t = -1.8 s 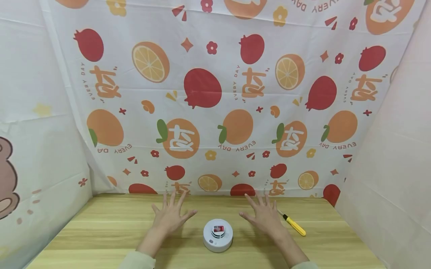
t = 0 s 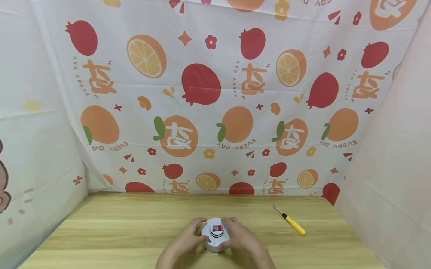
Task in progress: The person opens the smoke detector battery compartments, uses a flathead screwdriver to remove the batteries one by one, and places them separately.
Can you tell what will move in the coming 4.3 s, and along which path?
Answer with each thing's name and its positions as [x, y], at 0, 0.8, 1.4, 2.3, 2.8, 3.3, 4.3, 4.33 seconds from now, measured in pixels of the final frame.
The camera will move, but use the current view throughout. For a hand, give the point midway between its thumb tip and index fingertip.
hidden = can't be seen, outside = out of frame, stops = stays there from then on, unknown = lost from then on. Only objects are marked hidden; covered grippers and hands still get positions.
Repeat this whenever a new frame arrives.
round white smoke detector: [215, 235] [216, 235] [217, 234] [217, 229] [217, 224] stops
left hand: [197, 231] [201, 238] [200, 239] [201, 229] [201, 228] [197, 223] stops
right hand: [208, 235] [209, 238] [210, 238] [213, 232] [214, 228] [215, 224] [216, 220] [216, 220]

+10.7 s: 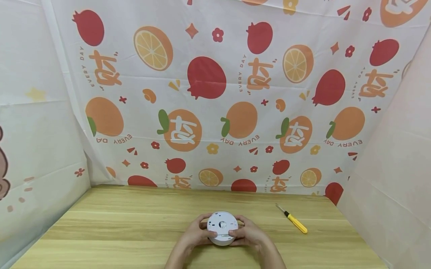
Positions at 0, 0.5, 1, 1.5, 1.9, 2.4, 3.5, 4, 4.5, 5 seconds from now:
left hand: [204, 227] [205, 225] [201, 220] stops
right hand: [218, 226] [218, 226] [219, 226] [219, 224] [220, 222] [228, 212] [213, 227] stops

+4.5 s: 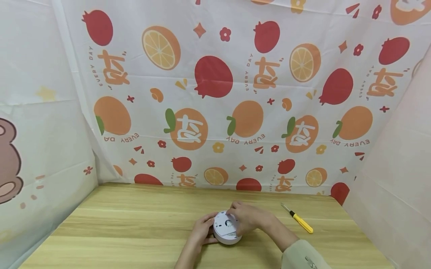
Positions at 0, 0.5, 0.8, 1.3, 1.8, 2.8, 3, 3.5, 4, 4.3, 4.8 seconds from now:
white mounting plate cover: [228, 223] [227, 223] [228, 223] [227, 221] [230, 219] [249, 210] [252, 209] [257, 204] [260, 206] [262, 206] [264, 210]
right hand: [220, 226] [219, 227] [219, 227] [219, 224] [221, 223] [239, 215] [242, 212] [249, 208] [252, 208] [254, 210] [258, 215]

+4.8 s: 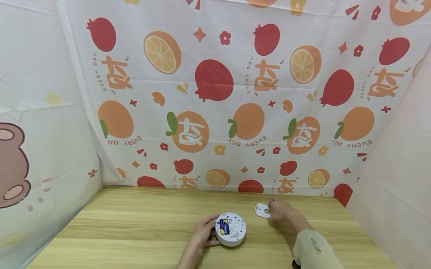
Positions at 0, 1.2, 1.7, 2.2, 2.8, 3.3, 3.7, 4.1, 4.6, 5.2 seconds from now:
yellow-handled flathead screwdriver: [301, 221] [301, 221] [301, 221] [300, 221] [299, 221] [299, 220] [294, 221] [289, 222] [283, 223] [275, 224]

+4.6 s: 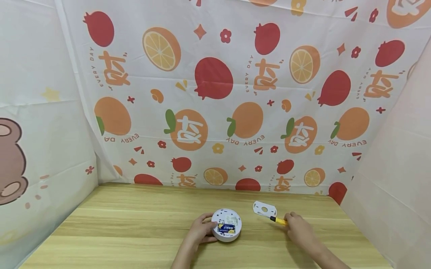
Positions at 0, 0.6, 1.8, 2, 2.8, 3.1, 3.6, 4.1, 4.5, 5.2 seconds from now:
yellow-handled flathead screwdriver: [280, 221] [273, 222] [262, 224] [262, 224] [258, 221] [254, 219] [241, 225] [244, 221] [251, 219] [261, 226]
right hand: [276, 227] [269, 227] [257, 226] [258, 226] [256, 220] [251, 217] [239, 216] [242, 217] [247, 215] [255, 228]

